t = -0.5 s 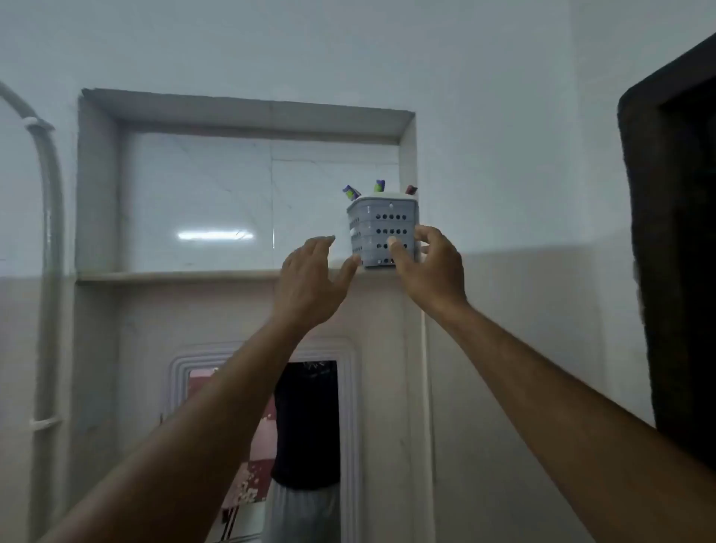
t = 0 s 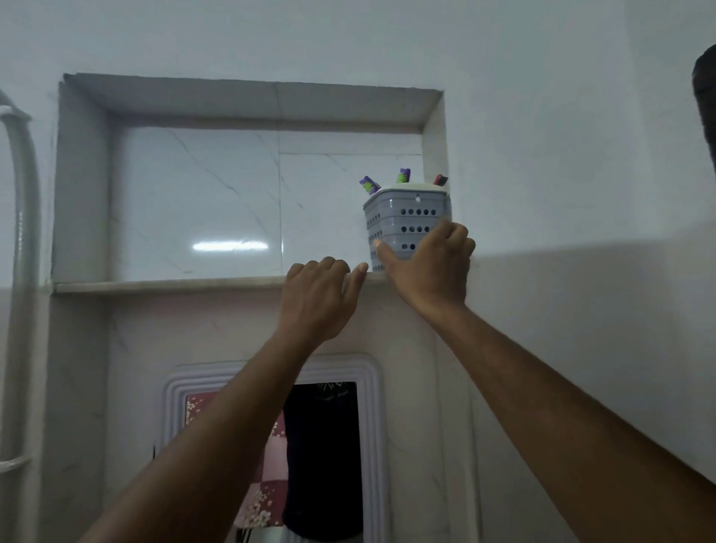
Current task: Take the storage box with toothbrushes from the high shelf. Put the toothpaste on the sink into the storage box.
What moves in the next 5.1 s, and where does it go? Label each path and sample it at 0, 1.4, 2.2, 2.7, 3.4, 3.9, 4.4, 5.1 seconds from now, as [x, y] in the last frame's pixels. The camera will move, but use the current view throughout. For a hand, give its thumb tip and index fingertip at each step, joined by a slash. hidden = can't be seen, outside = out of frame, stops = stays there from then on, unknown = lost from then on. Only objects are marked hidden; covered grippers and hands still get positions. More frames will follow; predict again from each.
gray perforated toothbrush storage box: [407, 227] [441, 316] outside outside outside outside outside outside
left hand: [359, 266]/[338, 288] [364, 329]/[347, 303] outside outside outside outside outside outside
right hand: [377, 242]/[440, 224] [395, 328]/[479, 280] outside outside outside outside outside outside

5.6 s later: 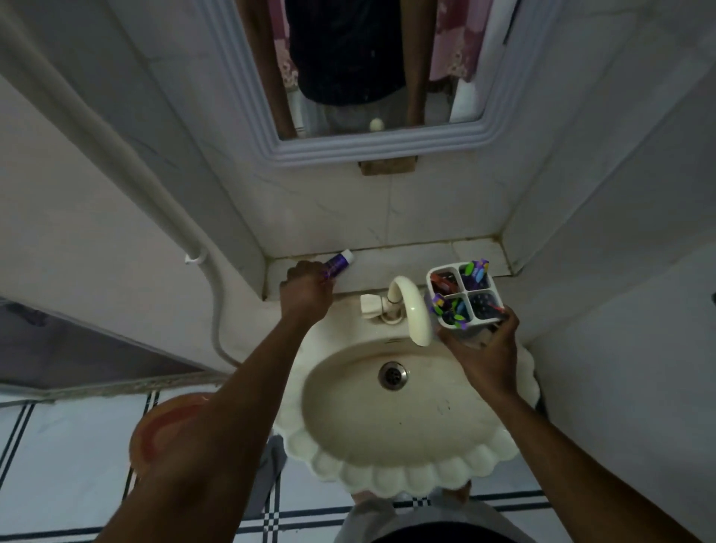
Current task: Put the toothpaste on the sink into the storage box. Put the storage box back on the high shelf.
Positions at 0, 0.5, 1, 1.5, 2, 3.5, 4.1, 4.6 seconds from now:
gray perforated toothbrush storage box: [464, 298] [462, 299] [474, 304] [486, 315] [496, 290] hidden hidden hidden
orange-red toothpaste tube: [444, 282] [442, 283] [456, 289] [467, 273] [479, 256] hidden hidden hidden
red and purple toothpaste tube with white cap: [327, 270] [336, 272] [489, 271] [522, 308] [539, 279] hidden hidden hidden
left hand: [331, 282]/[323, 275] [338, 272]/[327, 267] [467, 272]/[457, 250] [486, 282]/[496, 276] [448, 254]/[444, 247] unknown
right hand: [438, 328]/[493, 303] [433, 329]/[489, 307] [447, 332]/[494, 305] [454, 332]/[498, 298] [466, 298]/[519, 273] unknown

